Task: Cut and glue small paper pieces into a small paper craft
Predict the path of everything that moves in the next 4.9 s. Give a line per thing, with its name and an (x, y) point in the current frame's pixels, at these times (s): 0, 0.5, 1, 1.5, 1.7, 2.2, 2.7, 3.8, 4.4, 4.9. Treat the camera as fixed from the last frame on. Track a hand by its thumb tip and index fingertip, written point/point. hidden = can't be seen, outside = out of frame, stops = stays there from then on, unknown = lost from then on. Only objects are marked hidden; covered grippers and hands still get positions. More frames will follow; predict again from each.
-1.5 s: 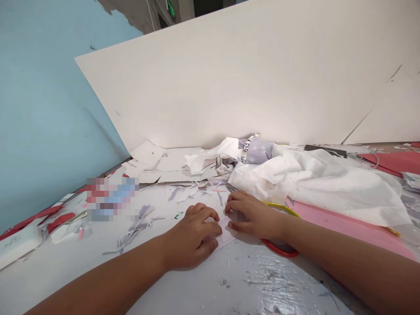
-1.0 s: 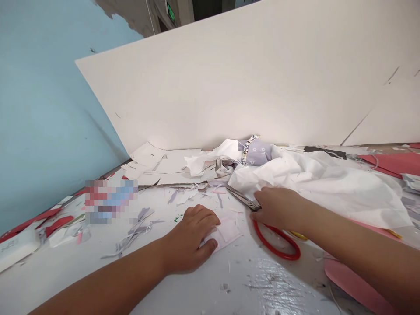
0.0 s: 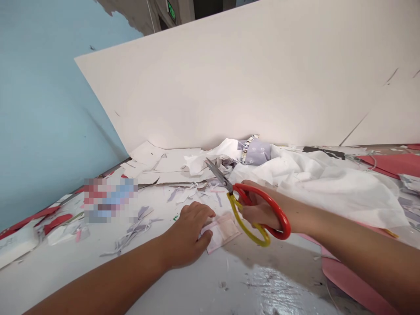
red and yellow scissors: (244, 203) (226, 208) (221, 209) (220, 212) (222, 208) (229, 208) (229, 209) hidden (233, 204) (223, 218)
pale pink folded paper: (221, 231) (213, 236) (211, 239) (210, 241) (213, 239) (219, 237) (221, 238) (222, 236) (219, 235) (215, 241)
left hand: (207, 232)/(217, 223) (207, 230)/(216, 220) (205, 229)/(213, 226) (204, 230)/(212, 228) (205, 230)/(212, 226) (207, 233)/(217, 239) (208, 235)/(218, 242) (207, 235)/(218, 238) (207, 235)/(217, 228) (207, 235)/(214, 231)
right hand: (246, 216)/(253, 208) (227, 218)/(227, 213) (222, 219)/(221, 212) (222, 223)/(222, 214) (223, 216)/(222, 210) (229, 215)/(228, 209) (232, 218)/(232, 209) unknown

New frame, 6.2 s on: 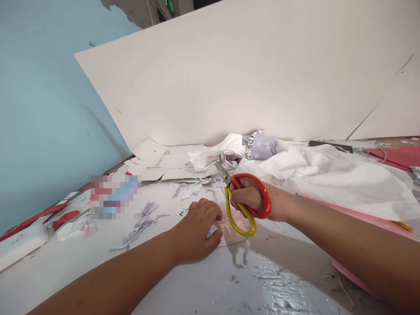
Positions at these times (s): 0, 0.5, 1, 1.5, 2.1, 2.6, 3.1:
red and yellow scissors: (241, 195) (238, 193) (236, 190) (236, 190) (236, 190) (235, 196) (235, 188)
left hand: (216, 230)/(221, 225) (214, 229)/(219, 224) (214, 232)/(218, 226) (214, 234)/(220, 223) (209, 214)/(210, 217) (210, 209)/(209, 209) (208, 204)/(209, 196)
right hand: (236, 202)/(239, 197) (241, 198)/(243, 193) (233, 242)/(231, 225) (235, 243)/(234, 222) (228, 200)/(231, 203) (244, 206)/(251, 205) (237, 197)/(243, 197)

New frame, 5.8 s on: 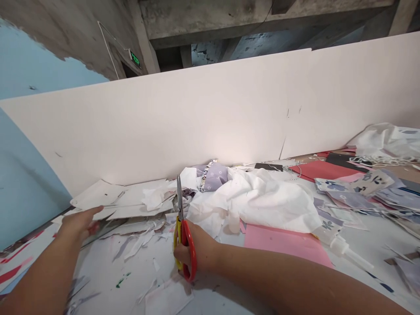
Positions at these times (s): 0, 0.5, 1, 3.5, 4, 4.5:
red and yellow scissors: (183, 234) (183, 233) (184, 232) (208, 193) stops
white cardboard sheet: hidden (126, 197) (63, 171) (136, 188) (124, 193) (132, 199)

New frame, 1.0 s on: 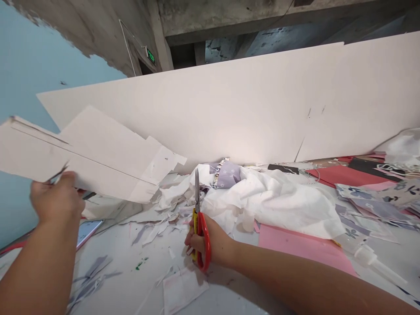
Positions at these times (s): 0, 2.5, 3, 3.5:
red and yellow scissors: (199, 225) (224, 189) stops
white cardboard sheet: (92, 159) (155, 180) (144, 183) (151, 190)
left hand: (82, 173)/(68, 172) (121, 190)/(128, 180) (111, 206)/(104, 205) (116, 211)/(119, 205)
right hand: (191, 245)/(193, 226) (221, 175)/(215, 193) unknown

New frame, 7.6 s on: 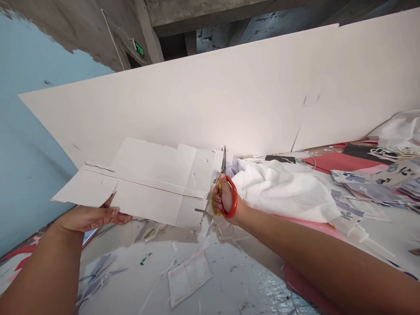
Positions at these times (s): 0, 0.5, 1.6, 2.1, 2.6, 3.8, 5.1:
red and yellow scissors: (224, 186) (225, 185) (223, 191) (222, 198) (213, 202) (215, 205) (212, 209)
white cardboard sheet: (146, 184) hidden (141, 185) (149, 183) (161, 195) (156, 200) (156, 200)
right hand: (222, 172)/(217, 191) (224, 169)/(216, 187) (221, 179)/(219, 200) (219, 186)/(218, 206) (200, 202)/(202, 209) (203, 207)/(208, 216) (199, 210)/(204, 221)

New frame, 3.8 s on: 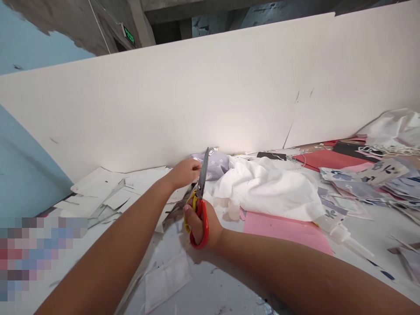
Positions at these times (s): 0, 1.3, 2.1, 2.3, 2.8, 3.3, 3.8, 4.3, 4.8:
red and yellow scissors: (198, 205) (195, 209) (186, 217) (185, 219) (184, 218) (189, 210) (173, 214) (193, 224) (199, 222)
small green and white card piece: hidden (155, 266) (164, 238) (161, 243) (160, 249) (153, 228) (154, 224) (159, 195) (170, 188)
left hand: (197, 173)/(195, 176) (154, 258)/(153, 259) (160, 242)/(166, 222) (162, 243)/(164, 232) (160, 239)/(158, 238) (155, 232)/(158, 224) (156, 227)/(155, 226) (159, 199)/(154, 199) (170, 192)/(165, 195)
right hand: (186, 207)/(190, 217) (182, 211)/(187, 221) (165, 237)/(180, 224) (161, 242)/(176, 229) (166, 241)/(176, 230) (173, 206)/(174, 218) (160, 238)/(172, 228) (180, 224)/(187, 234) (189, 217)/(190, 233)

